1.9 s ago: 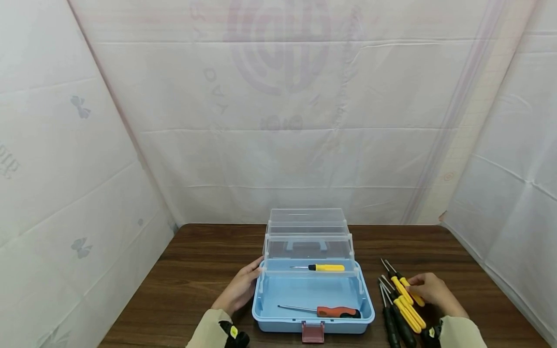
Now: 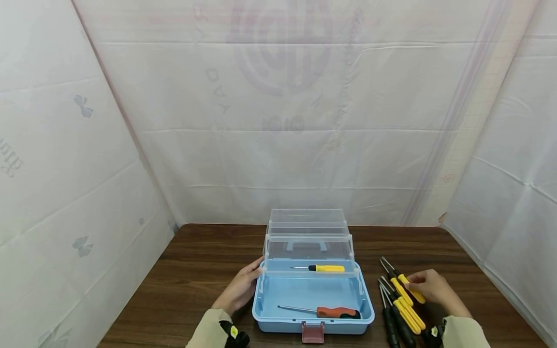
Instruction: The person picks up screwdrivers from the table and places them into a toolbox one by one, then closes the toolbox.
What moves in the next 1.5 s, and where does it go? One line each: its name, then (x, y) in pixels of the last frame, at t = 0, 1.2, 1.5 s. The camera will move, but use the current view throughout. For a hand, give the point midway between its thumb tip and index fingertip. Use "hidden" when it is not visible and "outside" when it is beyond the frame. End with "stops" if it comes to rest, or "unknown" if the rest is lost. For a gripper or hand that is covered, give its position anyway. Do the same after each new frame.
small yellow-handled screwdriver: (406, 281) (391, 268) (388, 265)
right hand: (400, 286) (389, 272) (385, 269)

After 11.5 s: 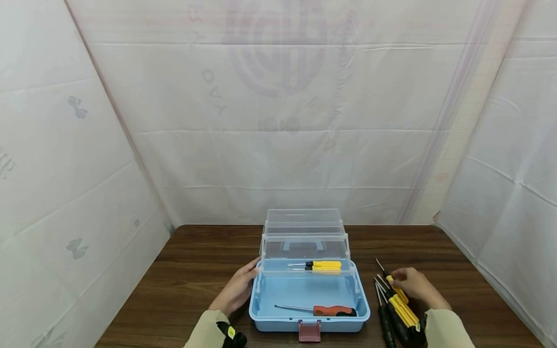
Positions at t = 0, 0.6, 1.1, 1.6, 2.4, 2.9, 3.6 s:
small yellow-handled screwdriver: (394, 284) (394, 283) (394, 283) (395, 284) (391, 277) (387, 269) (381, 258)
right hand: (386, 281) (388, 287) (389, 289) (390, 289) (388, 281) (385, 272) (378, 263)

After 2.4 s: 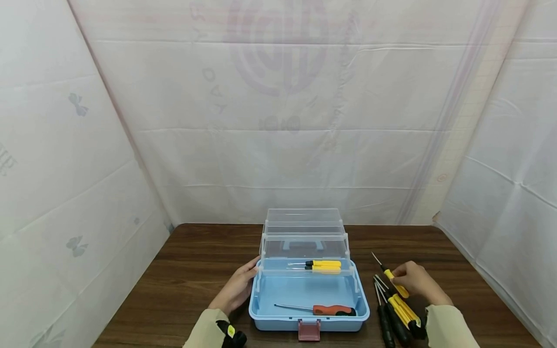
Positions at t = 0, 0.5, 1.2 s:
small yellow-handled screwdriver: (391, 276) (387, 269) (380, 258)
right hand: (387, 281) (384, 272) (378, 263)

